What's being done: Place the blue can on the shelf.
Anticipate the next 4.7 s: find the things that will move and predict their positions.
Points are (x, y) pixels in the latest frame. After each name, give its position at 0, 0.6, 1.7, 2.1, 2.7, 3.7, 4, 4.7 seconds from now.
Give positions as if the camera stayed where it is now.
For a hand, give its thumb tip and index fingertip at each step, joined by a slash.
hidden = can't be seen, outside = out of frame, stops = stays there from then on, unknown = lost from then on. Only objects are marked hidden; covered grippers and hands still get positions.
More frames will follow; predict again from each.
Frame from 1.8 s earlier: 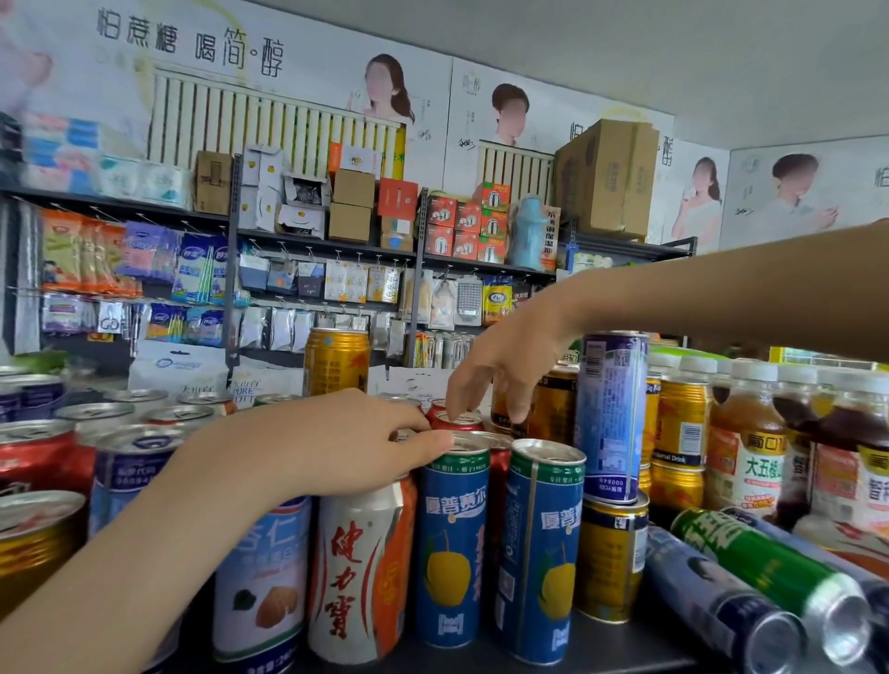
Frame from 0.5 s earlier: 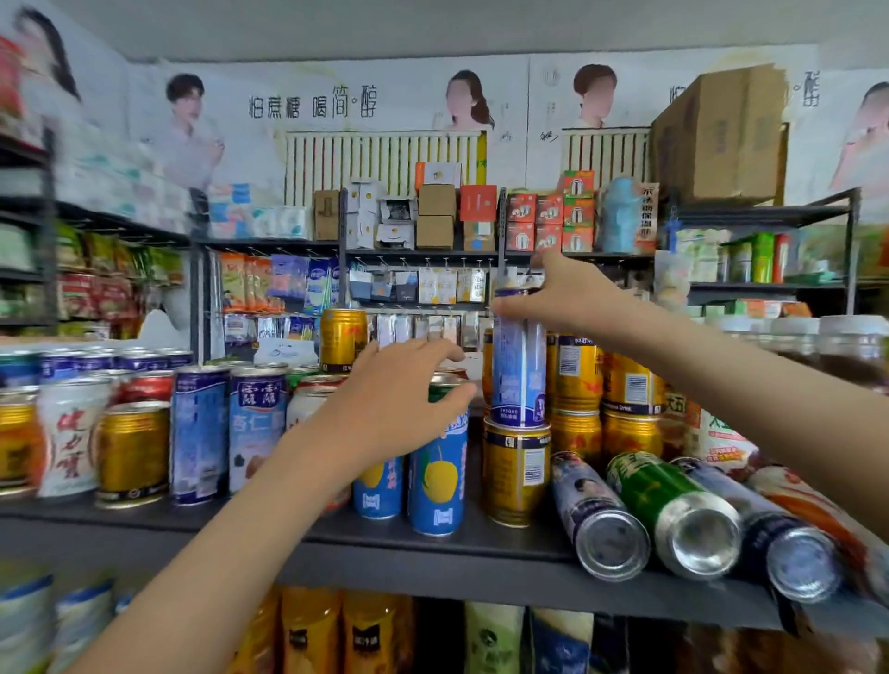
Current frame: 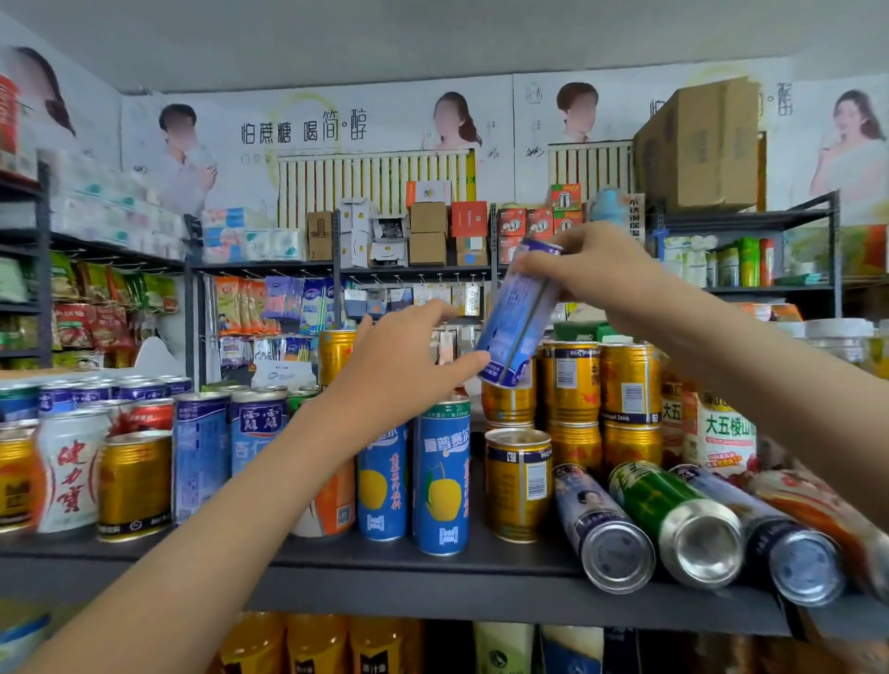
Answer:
blue and white almond milk can: (518, 314) (457, 259) (383, 298) (413, 332) (425, 345) (432, 290) (456, 313) (386, 375)
left hand: (497, 352)/(461, 311) (411, 237)/(409, 244) (386, 246)/(370, 237) (435, 282)/(419, 270) (450, 298)/(436, 291) (447, 233)/(436, 218) (477, 247)/(478, 233) (401, 297)/(403, 313)
right hand: (513, 259)/(531, 271) (495, 271)/(499, 273) (475, 327)/(453, 293) (458, 330)/(450, 298) (438, 329)/(433, 277) (457, 249)/(470, 207) (460, 276)/(462, 231) (497, 335)/(482, 326)

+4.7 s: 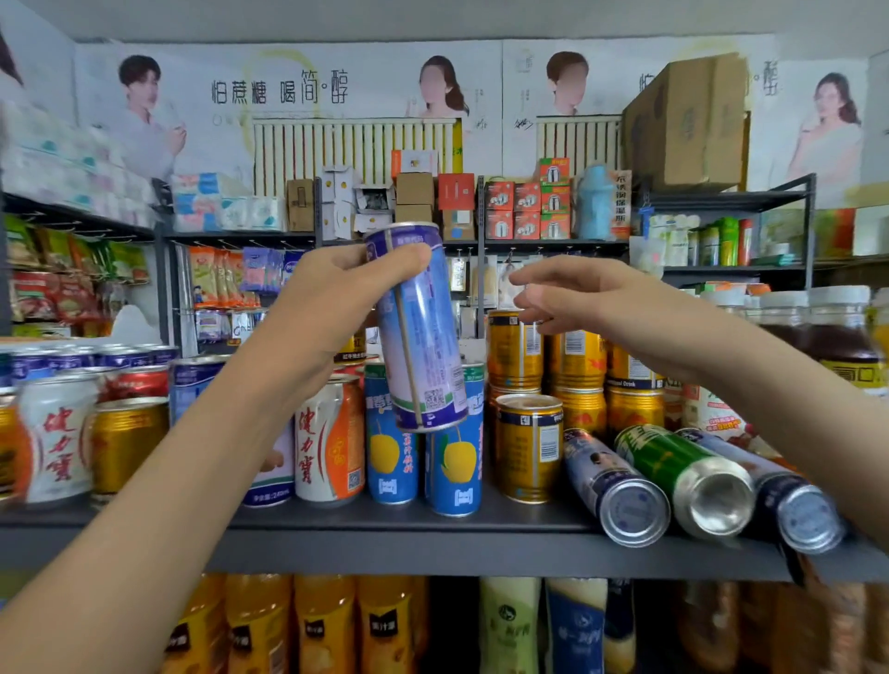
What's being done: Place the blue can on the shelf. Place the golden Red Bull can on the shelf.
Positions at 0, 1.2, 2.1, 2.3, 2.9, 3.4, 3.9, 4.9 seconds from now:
blue and white almond milk can: (417, 328) (367, 400) (375, 431) (417, 443) (456, 443) stops
blue fruit juice can with green rim: (456, 452) (456, 434) (470, 425) (479, 428) (491, 420) stops
golden Red Bull can: (514, 350) (514, 350) (514, 350) (514, 350) (514, 350) (514, 350) (514, 350) (522, 271)
left hand: (425, 249)/(426, 267) (391, 418)/(385, 373) (406, 453)/(389, 396) (448, 470)/(428, 414) (493, 461)/(455, 414) (499, 467)/(423, 392) (477, 375)/(447, 320) (488, 295)/(467, 281)
right hand: (522, 292)/(503, 284) (436, 377)/(454, 336) (464, 380)/(456, 351) (467, 376)/(449, 337) (467, 323)/(457, 320) (460, 393)/(438, 365) (533, 308)/(524, 271) (489, 247)/(534, 259)

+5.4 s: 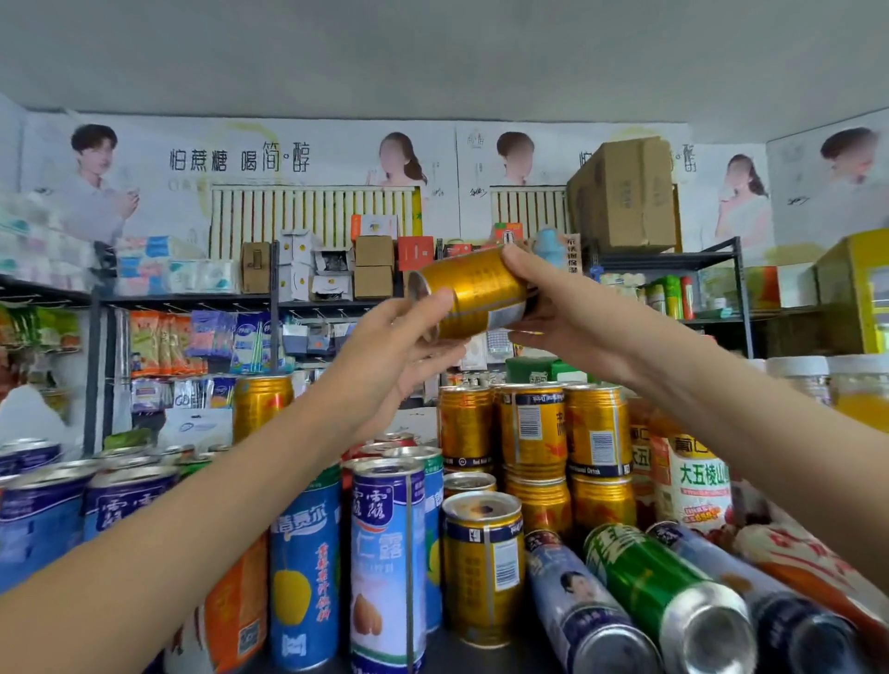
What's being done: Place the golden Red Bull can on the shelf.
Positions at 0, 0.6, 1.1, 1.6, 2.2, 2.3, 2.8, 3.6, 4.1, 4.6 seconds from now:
golden Red Bull can: (468, 293) (447, 378) (457, 423) (458, 435) (465, 441) (466, 441) (468, 442) (461, 460) stops
golden Red Bull can: (533, 431) (533, 431) (533, 443) (537, 388) (571, 370) (571, 371) (577, 359) (581, 468) (558, 459) (527, 450)
left hand: (451, 302)/(449, 299) (455, 340)/(445, 347) (478, 379)/(457, 395) (475, 392)/(457, 403) (491, 395)/(463, 411) (491, 395)/(463, 416) (496, 396)/(467, 381) (574, 392)/(534, 323) (578, 394)/(541, 284) (485, 464)/(482, 395)
right hand: (497, 257)/(484, 279) (505, 379)/(519, 358) (503, 401)/(529, 373) (514, 335)/(531, 349) (544, 300)/(555, 320) (543, 301)/(555, 319) (561, 287)/(567, 300) (545, 381)/(507, 318) (530, 357)/(537, 341) (510, 374)/(517, 355)

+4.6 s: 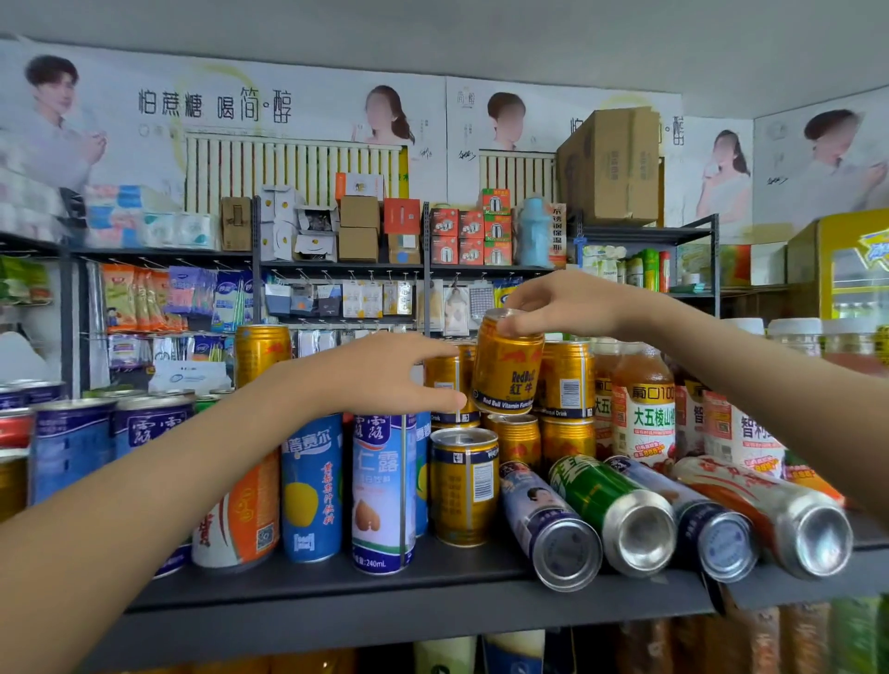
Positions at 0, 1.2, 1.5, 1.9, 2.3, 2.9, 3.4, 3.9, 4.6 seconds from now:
golden Red Bull can: (507, 363) (511, 384) (507, 376) stops
golden Red Bull can: (464, 485) (464, 485) (464, 485) (464, 485) (464, 485) (471, 491) (478, 458) (500, 429) (457, 452)
left hand: (470, 397)/(468, 343) (466, 428)/(481, 378) (466, 428)/(476, 385) (496, 448)/(495, 413) (451, 484)/(465, 449) (427, 507)/(439, 465) (444, 518)/(435, 452) (514, 486)/(438, 391) (467, 488)/(465, 392)
right hand: (494, 324)/(500, 310) (490, 346)/(496, 348) (487, 343)/(493, 322) (502, 388)/(490, 343) (500, 569)/(502, 483) (445, 440)/(473, 424) (444, 430)/(478, 433) (522, 390)/(506, 408) (485, 477)/(518, 477)

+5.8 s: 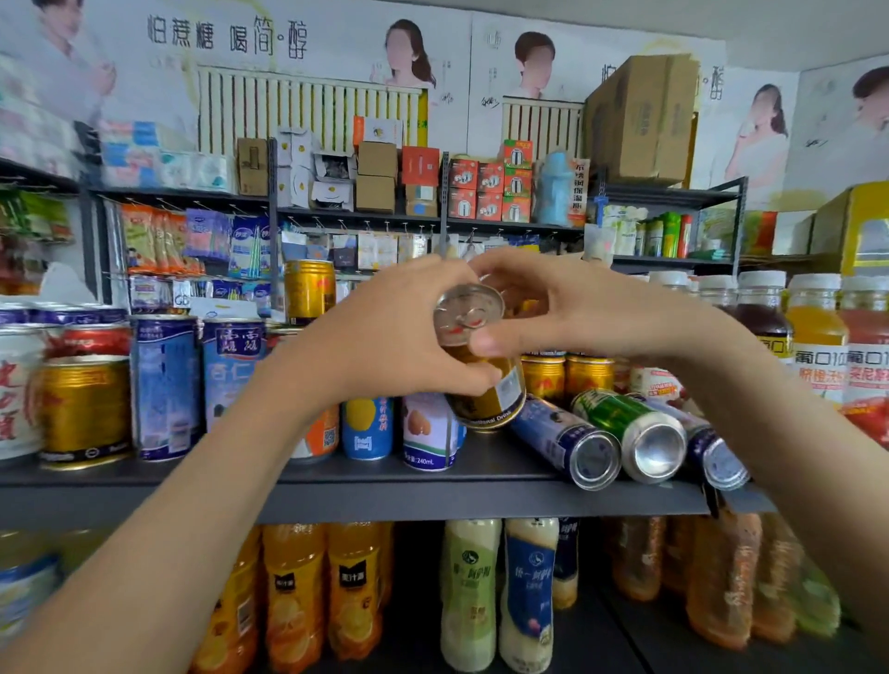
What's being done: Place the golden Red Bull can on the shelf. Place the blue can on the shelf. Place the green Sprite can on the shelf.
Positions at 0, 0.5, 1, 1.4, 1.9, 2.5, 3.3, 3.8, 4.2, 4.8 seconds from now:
golden Red Bull can: (481, 359) (501, 417) stops
blue and white almond milk can: (565, 441) (565, 441) (565, 441) (555, 437) (562, 334) (585, 397) (572, 378) (581, 367) (570, 391) (570, 391)
green Sprite can: (628, 431) (628, 431) (628, 431) (628, 431) (628, 431) (637, 430) (650, 428) (704, 380) (735, 352) (706, 400)
orange and white Jianlibao can: (773, 439) (773, 439) (773, 439) (773, 439) (773, 439) (773, 439) (773, 439) (773, 439) (773, 439) (737, 415)
left hand: (507, 374)/(497, 303) (517, 401)/(506, 340) (509, 450)/(485, 368) (503, 445)/(490, 370) (506, 436)/(495, 375) (617, 390)/(567, 375) (602, 396)/(539, 336) (628, 383)/(600, 355) (681, 341)/(654, 345) (680, 405)/(610, 363)
right hand: (459, 345)/(449, 290) (483, 387)/(493, 379) (517, 439)/(528, 379) (527, 449)/(529, 401) (562, 361)/(573, 309) (584, 423)/(572, 345) (626, 468)/(631, 418) (655, 407)/(682, 344) (691, 404)/(713, 337) (720, 396)/(708, 375)

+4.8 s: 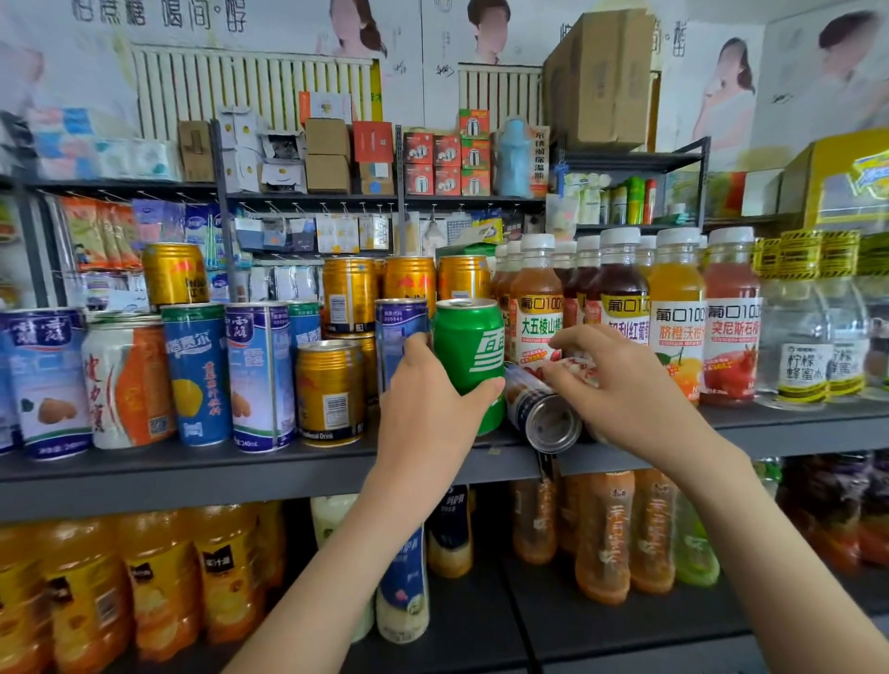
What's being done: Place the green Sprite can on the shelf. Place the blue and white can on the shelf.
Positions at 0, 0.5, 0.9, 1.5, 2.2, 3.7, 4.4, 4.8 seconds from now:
blue and white drink can: (536, 409) (536, 409) (536, 409) (536, 409) (543, 409) (531, 369) (537, 371) (519, 368)
orange and white Jianlibao can: (578, 378) (576, 385) (586, 384) (596, 398) (628, 361) (572, 348) stops
left hand: (501, 372)/(440, 333) (509, 377)/(440, 336) (502, 398)/(457, 312) (487, 390)/(485, 321) (577, 462)/(542, 384) (550, 436)/(492, 367) (472, 413)/(467, 339) (473, 415)/(470, 335)
right hand: (544, 359)/(543, 339) (547, 372)/(551, 360) (551, 371)/(553, 363) (565, 382)/(606, 363) (651, 372)/(605, 360) (545, 345)/(518, 370) (513, 372)/(555, 329) (493, 370)/(539, 331)

